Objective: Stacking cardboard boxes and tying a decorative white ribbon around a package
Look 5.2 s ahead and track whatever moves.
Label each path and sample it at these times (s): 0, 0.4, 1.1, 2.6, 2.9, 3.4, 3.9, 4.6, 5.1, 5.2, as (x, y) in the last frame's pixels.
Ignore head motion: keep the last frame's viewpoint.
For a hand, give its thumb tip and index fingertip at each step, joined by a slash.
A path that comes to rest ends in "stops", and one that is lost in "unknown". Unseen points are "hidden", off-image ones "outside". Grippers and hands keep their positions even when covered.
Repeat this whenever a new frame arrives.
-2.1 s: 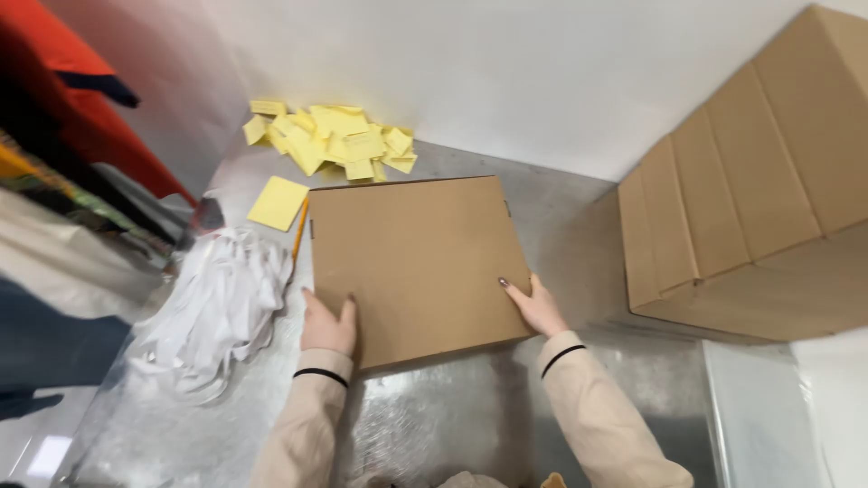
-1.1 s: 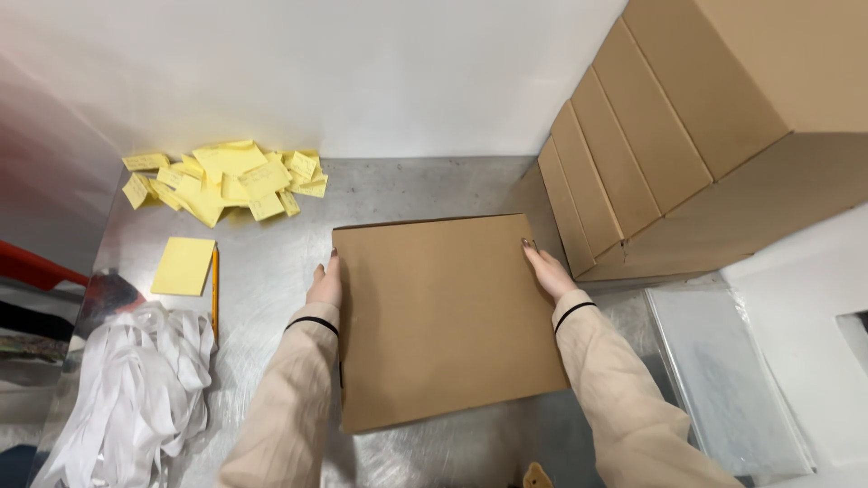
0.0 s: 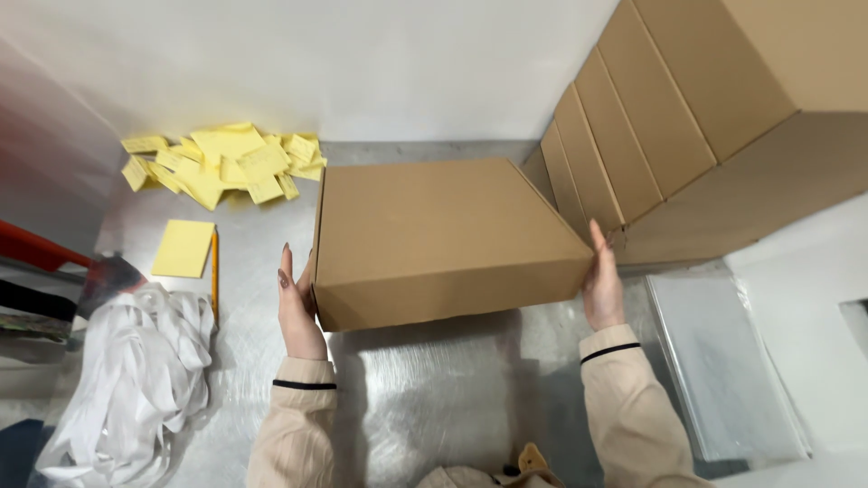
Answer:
plain brown cardboard box: (441, 241) (435, 258) (430, 259) (424, 144) (699, 5) (867, 45) outside outside outside outside
left hand: (278, 270)/(284, 243) (327, 318)/(315, 300) (350, 339)/(332, 336) unknown
right hand: (603, 235)/(593, 210) (568, 274)/(563, 268) (532, 307)/(542, 307) (725, 186)/(694, 165) outside outside (794, 109)/outside (851, 59)/outside (867, 62)/outside (840, 90)/outside

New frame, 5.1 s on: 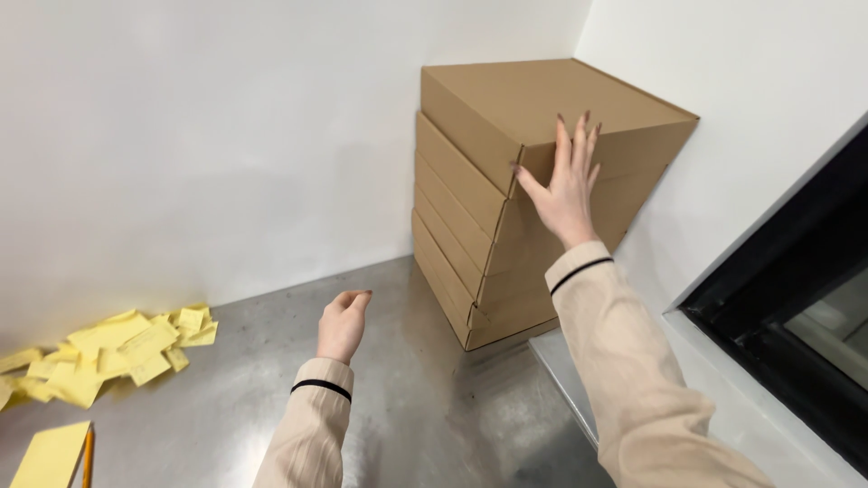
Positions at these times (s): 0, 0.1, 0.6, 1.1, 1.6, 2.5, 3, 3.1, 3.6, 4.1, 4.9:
left hand: (368, 294)/(366, 295) (362, 309)/(360, 310) (309, 428)/(296, 428) outside outside outside unknown
right hand: (511, 170)/(555, 122) (506, 187)/(549, 140) (363, 391)/(375, 345) outside outside outside unknown

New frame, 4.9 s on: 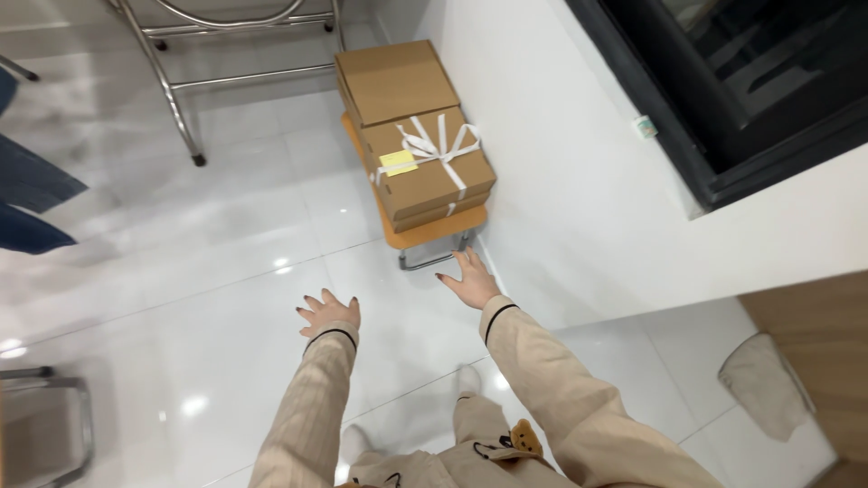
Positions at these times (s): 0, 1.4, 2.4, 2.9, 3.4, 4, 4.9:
brown cardboard gift box with ribbon: (430, 167) (430, 167) (421, 161) (420, 158) (418, 160) (431, 191) (501, 303)
white ribbon: (442, 156) (442, 156) (439, 155) (439, 150) (442, 152) (453, 178) (531, 302)
yellow handwritten sticky note: (397, 163) (397, 163) (396, 155) (395, 152) (386, 159) (393, 191) (447, 327)
left hand: (351, 296)/(323, 292) (406, 197)/(382, 201) (402, 169)/(384, 186) (389, 151)/(372, 174) (371, 167)/(352, 185) (379, 197)/(374, 213) (448, 348)/(406, 358)
right hand: (439, 274)/(451, 252) (476, 151)/(487, 143) (465, 139)/(483, 146) (456, 114)/(468, 123) (466, 103)/(474, 114) (498, 149)/(489, 146) (611, 296)/(597, 267)

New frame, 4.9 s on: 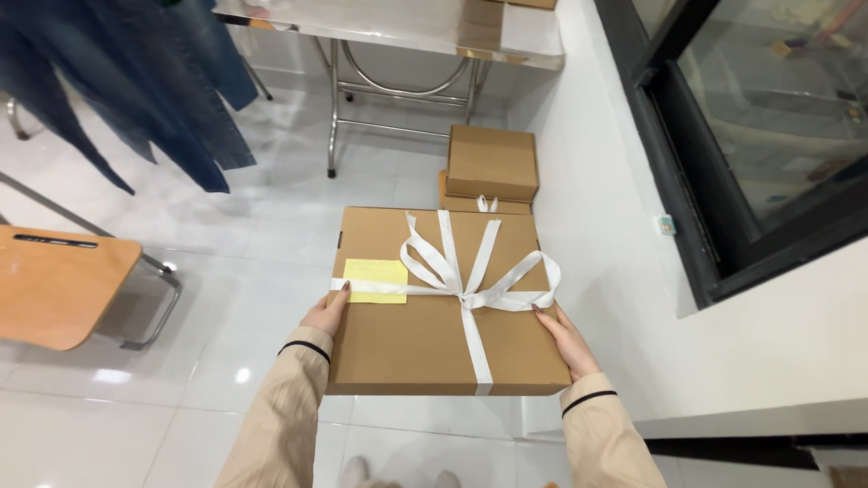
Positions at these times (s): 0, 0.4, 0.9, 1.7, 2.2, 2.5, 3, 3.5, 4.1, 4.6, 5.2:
brown cardboard gift box with ribbon: (445, 298) (355, 284) (223, 262) (294, 140) (323, 42) (355, 4) outside outside outside stops
white ribbon: (464, 298) (368, 283) (228, 254) (297, 129) (330, 28) outside outside outside outside stops
yellow handwritten sticky note: (376, 281) (281, 263) (150, 230) (230, 115) (277, 14) outside outside outside outside outside outside
left hand: (356, 281)/(335, 295) (259, 264)/(252, 280) (139, 232)/(148, 248) (208, 123)/(221, 143) (262, 24)/(266, 49) outside/(302, 22) outside outside outside outside outside
right hand: (529, 307)/(541, 291) (435, 295)/(463, 281) (265, 260)/(327, 258) (348, 137)/(366, 134) (365, 24)/(382, 33) outside outside outside outside outside outside

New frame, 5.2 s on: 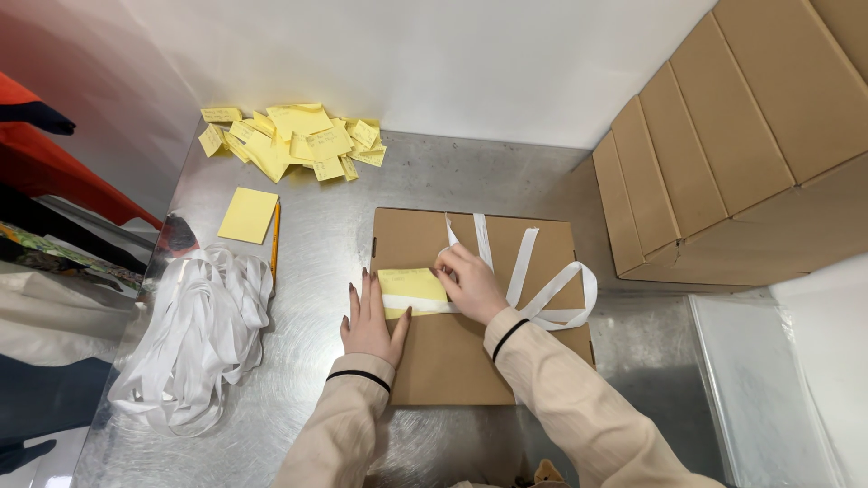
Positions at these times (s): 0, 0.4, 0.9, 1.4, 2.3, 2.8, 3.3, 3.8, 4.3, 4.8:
white ribbon: (521, 309) (521, 309) (521, 309) (521, 309) (521, 309) (500, 309) stops
yellow handwritten sticky note: (412, 291) (415, 273) (343, 201) (308, 135) (315, 141) stops
left hand: (408, 311)/(375, 278) (394, 286)/(387, 284) (323, 217)/(324, 225) (290, 143)/(294, 150) (445, 304)/(431, 275) (459, 311)/(443, 276) stops
right hand: (439, 274)/(441, 274) (450, 257)/(450, 260) (448, 250)/(443, 237) (446, 239)/(436, 235) (526, 275)/(523, 265) (488, 298)/(492, 288) (512, 286)/(522, 295) (512, 267)/(509, 264) (596, 120)/(598, 128) (526, 234)/(533, 214)

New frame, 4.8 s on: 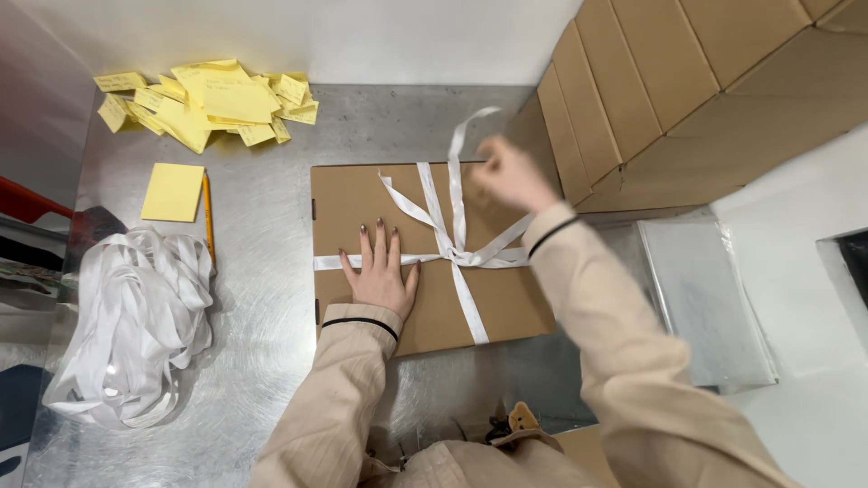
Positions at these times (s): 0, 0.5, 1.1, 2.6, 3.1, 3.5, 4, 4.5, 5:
left hand: (417, 265)/(395, 231) (416, 266)/(396, 234) (416, 267)/(397, 235) (442, 261)/(442, 256) (432, 256)/(433, 261) (434, 257)/(437, 262) (438, 258)/(439, 263) (446, 258)/(447, 259) (446, 258)/(446, 257)
right hand: (475, 174)/(480, 152) (460, 235)/(461, 234) (436, 91)/(423, 91) (470, 262)/(475, 256) (473, 262)/(474, 260) (472, 260)/(471, 258) (467, 260)/(465, 257) (465, 252)/(464, 252) (475, 248)/(479, 246)

